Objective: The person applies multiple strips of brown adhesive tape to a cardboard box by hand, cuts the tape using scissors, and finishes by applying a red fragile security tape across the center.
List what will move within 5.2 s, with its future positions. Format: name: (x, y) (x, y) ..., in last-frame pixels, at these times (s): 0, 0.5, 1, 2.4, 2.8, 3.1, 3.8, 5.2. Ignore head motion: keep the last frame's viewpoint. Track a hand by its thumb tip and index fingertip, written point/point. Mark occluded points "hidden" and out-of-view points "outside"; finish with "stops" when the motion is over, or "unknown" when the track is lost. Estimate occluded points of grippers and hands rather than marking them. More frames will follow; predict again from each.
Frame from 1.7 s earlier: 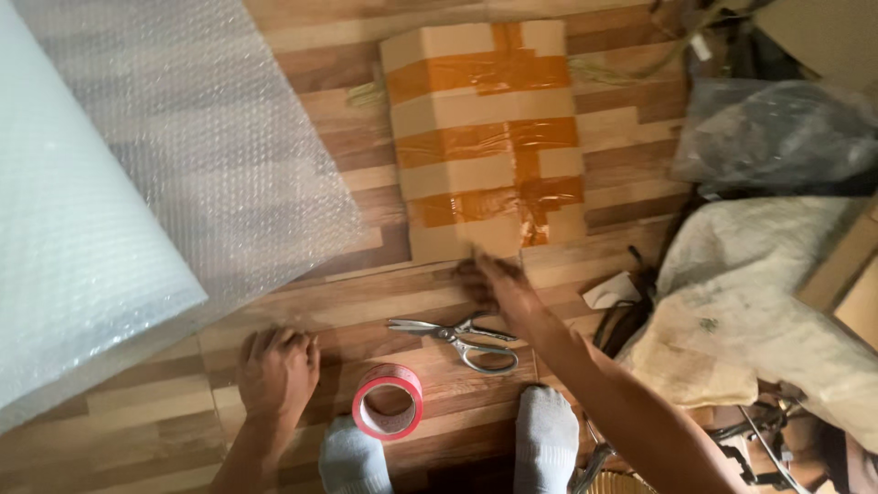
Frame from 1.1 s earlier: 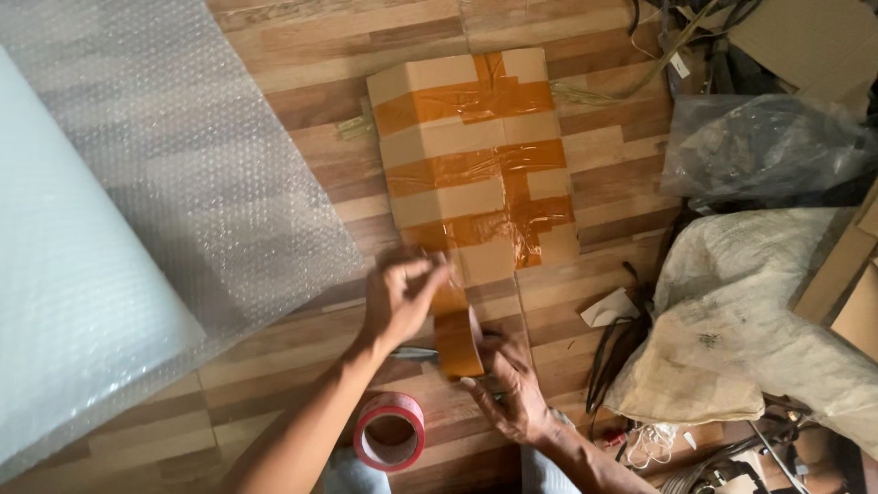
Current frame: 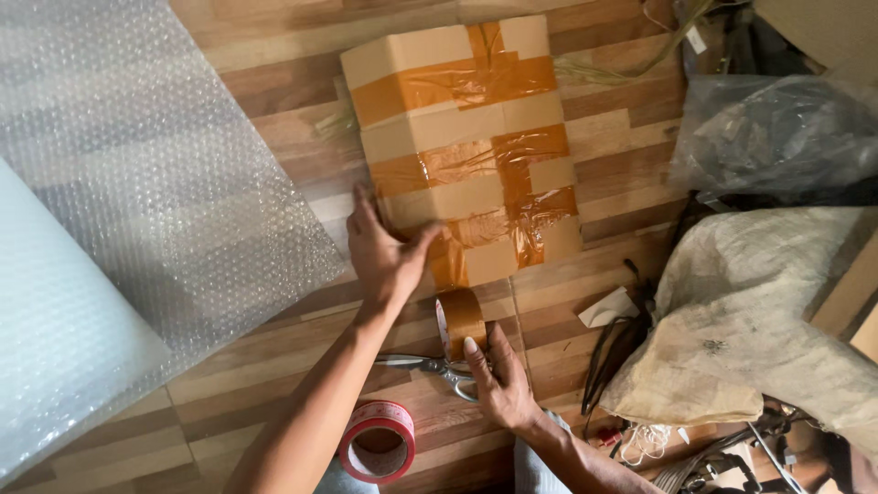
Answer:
flat taped cardboard box: (462, 151) (504, 166) (539, 216) (770, 237) (784, 210) (740, 188) (722, 179) (594, 95)
brown tape roll: (461, 324) (522, 358) (542, 422) (661, 434) (585, 361) (568, 326) (540, 315) (504, 253)
left hand: (443, 216)/(358, 174) (481, 243)/(431, 217) (472, 234)/(445, 198) (562, 289)/(600, 227) (534, 245)/(576, 204) (520, 236)/(548, 193) (524, 213)/(612, 194) (472, 150)/(449, 131)
right hand: (471, 347)/(465, 327) (528, 371)/(520, 345) (552, 439)/(541, 407) (696, 422)/(640, 384) (604, 366)/(560, 338) (586, 343)/(546, 319) (550, 333)/(575, 294) (529, 270)/(497, 253)

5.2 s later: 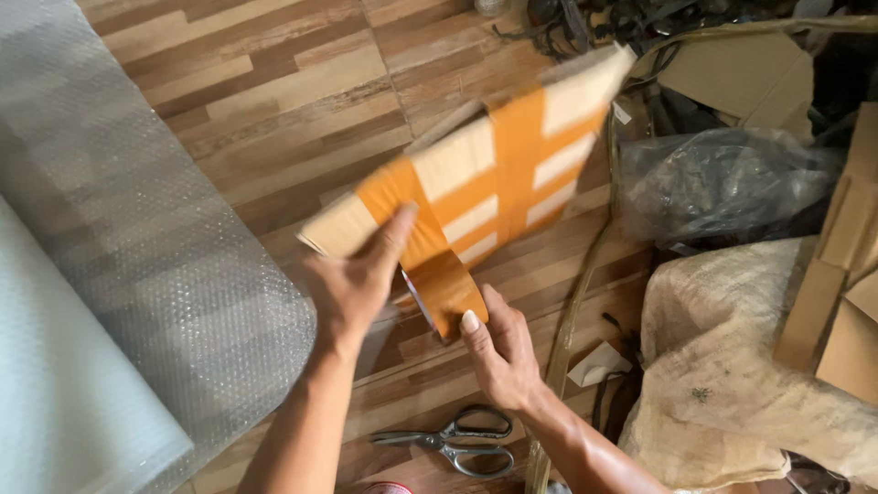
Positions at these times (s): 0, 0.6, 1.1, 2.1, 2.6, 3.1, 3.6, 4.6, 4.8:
flat taped cardboard box: (480, 172) (428, 239) (442, 260) (486, 320) (520, 346) (471, 291) (488, 297) (466, 302) (472, 294)
brown tape roll: (446, 296) (494, 377) (503, 400) (538, 489) outside (433, 396) (397, 313) (502, 430) (500, 430)
left hand: (403, 220)/(393, 207) (349, 208)/(347, 202) (341, 225)/(349, 227) (446, 441)/(421, 399) (447, 440)/(449, 410) (377, 342)/(370, 302) (360, 289)/(378, 293) (432, 377)/(433, 283) (422, 372)/(437, 285)
right hand: (459, 307)/(443, 297) (507, 396)/(515, 397) (510, 405)/(522, 410) (584, 481)/(574, 428) outside (467, 405)/(451, 365) (411, 296)/(417, 314) (512, 432)/(511, 433) (506, 433)/(511, 436)

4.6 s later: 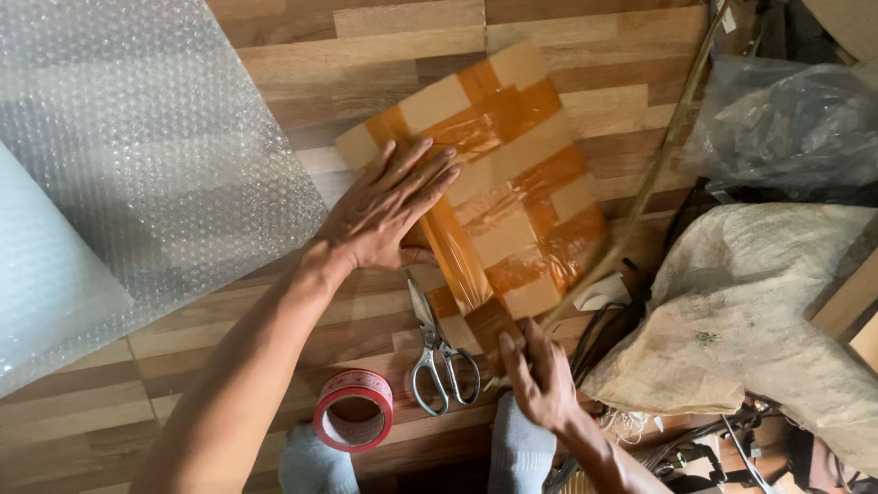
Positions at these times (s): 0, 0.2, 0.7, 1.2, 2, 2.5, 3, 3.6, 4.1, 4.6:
brown tape roll: (497, 332) (495, 331) (493, 324) (496, 331) (510, 350) (501, 335) (491, 319) (461, 312) (440, 321) (433, 314)
metal scissors: (436, 346) (436, 346) (436, 346) (436, 346) (446, 381) (618, 417) (594, 277) (539, 313) (521, 275) (543, 264)
left hand: (429, 268)/(455, 162) (417, 261)/(453, 166) (452, 342)/(498, 278) (428, 239)/(462, 146) (493, 310)/(492, 311) (495, 302)/(499, 301) (484, 309)/(480, 301) (457, 304)/(434, 302) (436, 302)/(439, 292) (434, 299)/(434, 286)
right hand: (509, 336)/(503, 335) (505, 336)/(504, 338) (494, 324)/(505, 320) (501, 342)/(515, 326) (446, 421)/(467, 389) (605, 445)/(585, 412) (615, 312)/(604, 289) (551, 324)/(554, 275) (530, 330)/(524, 273) (557, 303)/(548, 282)

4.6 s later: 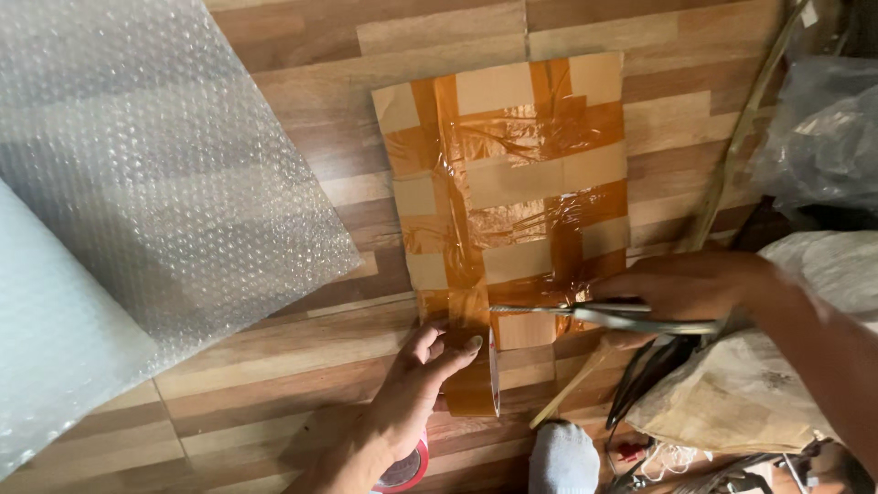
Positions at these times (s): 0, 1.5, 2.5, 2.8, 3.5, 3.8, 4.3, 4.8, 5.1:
flat taped cardboard box: (505, 203) (505, 203) (525, 213) (536, 238) (530, 208) (488, 150) (477, 140) stops
brown tape roll: (471, 373) (234, 434) (227, 451) (227, 451) (227, 451) (227, 451) (389, 436) (527, 422) (553, 346)
metal scissors: (590, 313) (687, 168) stops
left hand: (467, 344)/(463, 320) (274, 438)/(264, 397) (386, 314)/(348, 250) (320, 293)/(348, 235) (351, 281)/(360, 217) (203, 303)/(173, 250) (260, 420)/(250, 418) (550, 379)/(544, 373) (592, 258)/(584, 250)
right hand: (602, 351)/(587, 320) (449, 347)/(437, 288) (694, 305)/(673, 276) (812, 423)/(790, 346) (750, 393)/(758, 398) (595, 306)/(600, 306) (546, 319)/(565, 302) (522, 456)/(522, 421) (564, 385)/(564, 360)

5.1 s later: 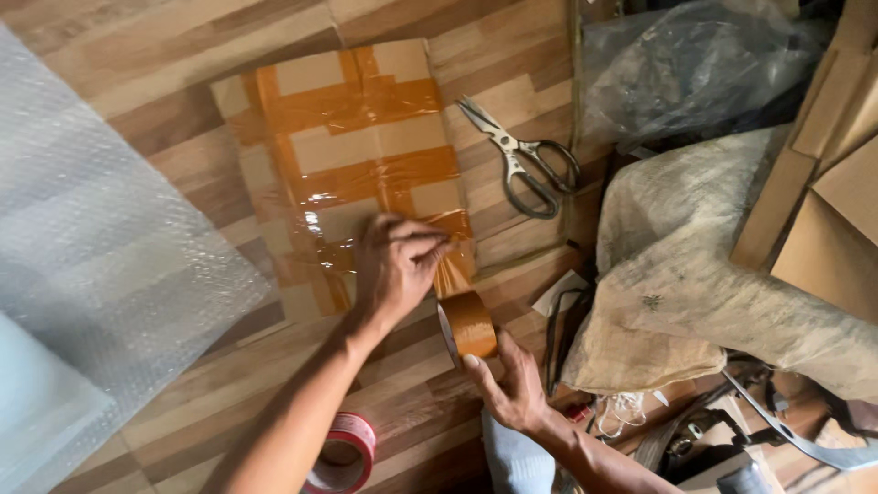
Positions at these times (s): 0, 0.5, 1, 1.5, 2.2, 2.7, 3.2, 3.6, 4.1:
flat taped cardboard box: (350, 176) (311, 128) (300, 130) (300, 130) (318, 161) (252, 279) (292, 241) (272, 273) (269, 283)
brown tape roll: (466, 328) (444, 251) (446, 257) (448, 252) (467, 245) (500, 279) (531, 384) (513, 347) (516, 367)
left hand: (449, 242)/(443, 237) (427, 169)/(420, 167) (424, 184)/(417, 179) (408, 172)/(413, 140) (361, 243)/(403, 184) (478, 279)/(370, 226) (407, 174)/(374, 201) (385, 201)/(395, 190) (452, 232)/(369, 241)
right hand: (470, 356)/(472, 336) (456, 267)/(462, 278) (456, 255)/(459, 268) (459, 246)/(455, 258) (491, 246)/(473, 222) (596, 160)/(506, 110) (578, 380)/(563, 360) (549, 377)/(540, 324) (558, 385)/(570, 365)

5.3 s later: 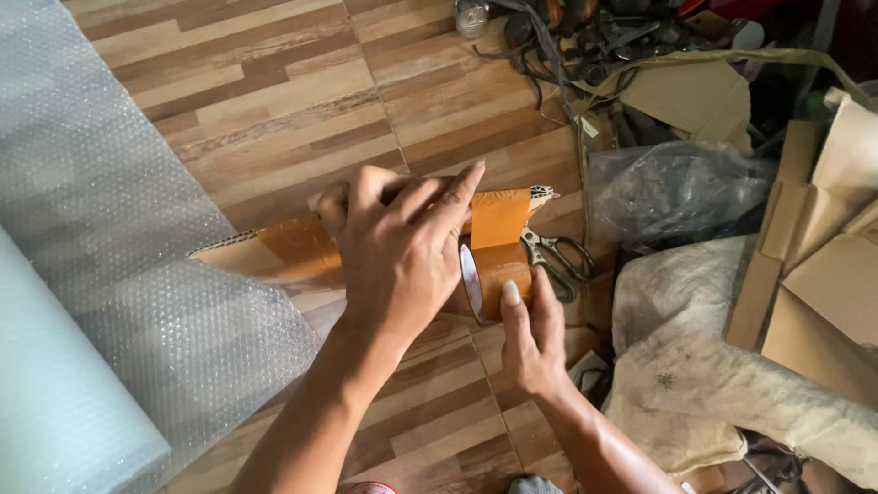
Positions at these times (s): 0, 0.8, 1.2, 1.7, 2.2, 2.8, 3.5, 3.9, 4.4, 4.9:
flat taped cardboard box: (377, 240) (365, 235) (370, 271) (353, 284) (354, 291) (366, 275) (391, 306) (376, 221) (379, 324) (375, 335)
brown tape roll: (497, 281) (471, 243) (507, 352) (500, 354) (496, 338) (492, 366) (554, 354) (499, 256) (450, 297) (467, 345)
left hand: (465, 200)/(480, 165) (487, 116)/(442, 147) (412, 132)/(386, 168) (403, 143)/(373, 171) (464, 318)/(459, 255) (456, 314)/(466, 285) (433, 292)/(493, 260) (420, 143)/(437, 139) (380, 230)/(398, 210) (406, 297)/(418, 240)
right hand: (511, 289)/(521, 262) (487, 254)/(483, 240) (524, 358)/(522, 362) (504, 335)/(510, 353) (491, 314)/(493, 332) (500, 357)/(504, 369) (584, 386)/(554, 347) (527, 259)/(505, 254) (464, 299)/(458, 303) (489, 340)/(495, 325)

